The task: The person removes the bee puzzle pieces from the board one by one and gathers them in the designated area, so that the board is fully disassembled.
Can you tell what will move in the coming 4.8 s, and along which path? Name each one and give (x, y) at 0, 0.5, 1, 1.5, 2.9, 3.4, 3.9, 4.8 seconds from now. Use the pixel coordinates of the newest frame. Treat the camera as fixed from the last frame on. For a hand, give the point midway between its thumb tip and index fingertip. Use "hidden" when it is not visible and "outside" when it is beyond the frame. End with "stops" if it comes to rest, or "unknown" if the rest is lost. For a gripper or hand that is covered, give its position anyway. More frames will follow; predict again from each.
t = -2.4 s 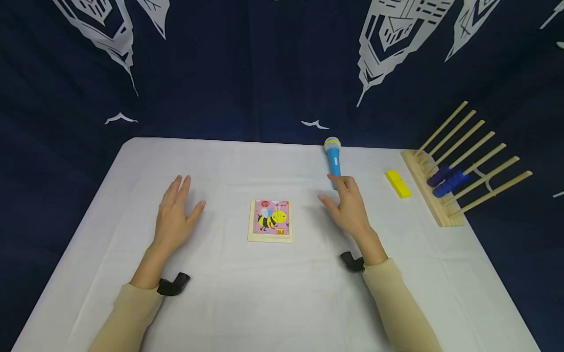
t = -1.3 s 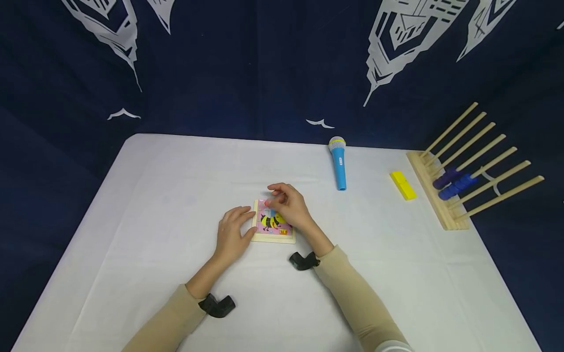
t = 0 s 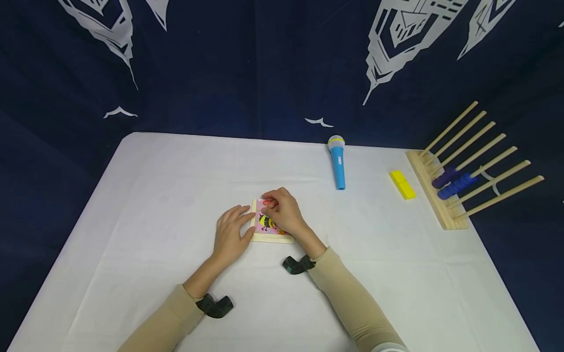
pink corner puzzle piece with flower: (262, 204) (262, 204) (262, 204) (276, 194) (314, 201) (335, 203) (340, 205) hidden
right hand: (268, 204) (268, 204) (269, 203) (284, 190) (321, 198) (343, 200) (350, 202) (314, 195)

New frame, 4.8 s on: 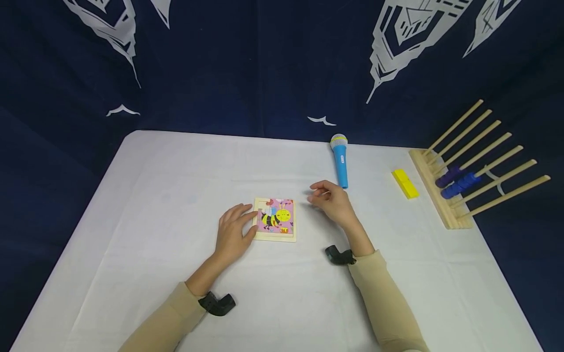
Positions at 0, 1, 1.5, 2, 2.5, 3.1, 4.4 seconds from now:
pink edge puzzle piece with wing tip: (276, 203) (276, 203) (276, 203) (276, 203) (276, 202) (276, 202) (358, 204)
right hand: (316, 193) (284, 199) (283, 201) (284, 204) (283, 204) (284, 200) (369, 199)

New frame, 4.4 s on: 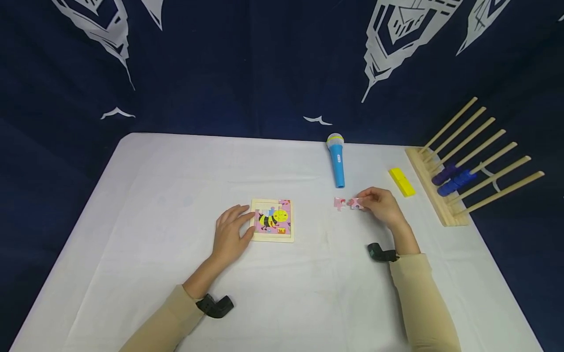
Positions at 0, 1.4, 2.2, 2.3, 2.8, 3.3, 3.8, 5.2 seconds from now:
right hand: (365, 198) (346, 193) (295, 194) (294, 194) (290, 199) stops

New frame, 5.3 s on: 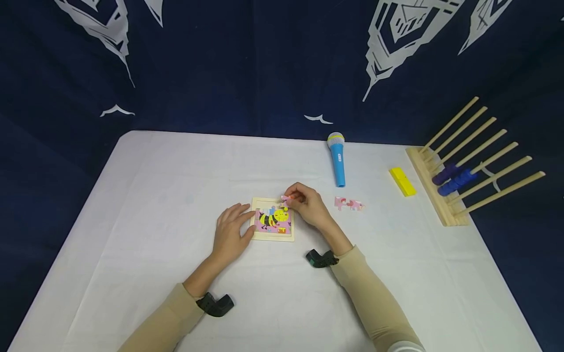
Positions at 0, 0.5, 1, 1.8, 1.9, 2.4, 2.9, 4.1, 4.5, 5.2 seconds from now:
pink corner puzzle piece with antennae: (286, 199) (316, 200) (376, 197) (372, 206) stops
right hand: (293, 198) (323, 196) (382, 193) (379, 202) (378, 202) (379, 202) (380, 191) (275, 198) (268, 205) (267, 211)

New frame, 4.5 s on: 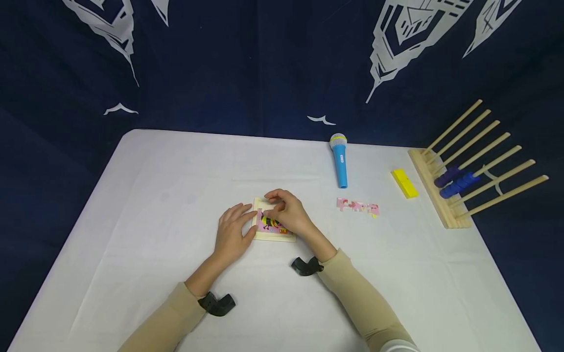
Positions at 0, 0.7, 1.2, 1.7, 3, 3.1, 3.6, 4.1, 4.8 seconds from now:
pink puzzle piece with bee tail: (263, 216) (263, 215) (263, 214) (264, 214) (278, 207) (290, 205) (342, 212) stops
right hand: (271, 206) (270, 211) (270, 214) (269, 215) (285, 203) (296, 202) (346, 208) (353, 214) (357, 214)

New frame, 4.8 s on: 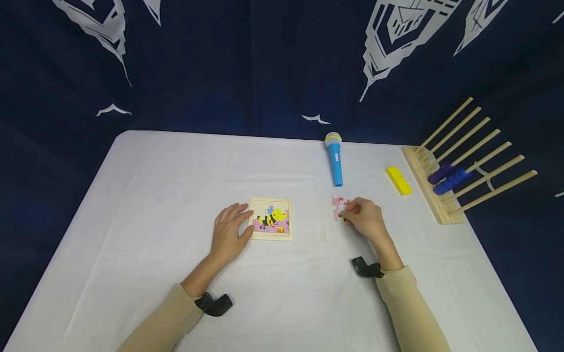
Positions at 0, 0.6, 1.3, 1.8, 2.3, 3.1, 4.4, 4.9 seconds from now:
puzzle piece with bee stripes and wing: (271, 215) (271, 215) (271, 215) (272, 214) (273, 214) (272, 214) (275, 209) (325, 205)
right hand: (352, 212) (333, 198) (279, 206) (275, 210) (275, 212) (274, 213) (280, 203) (332, 199)

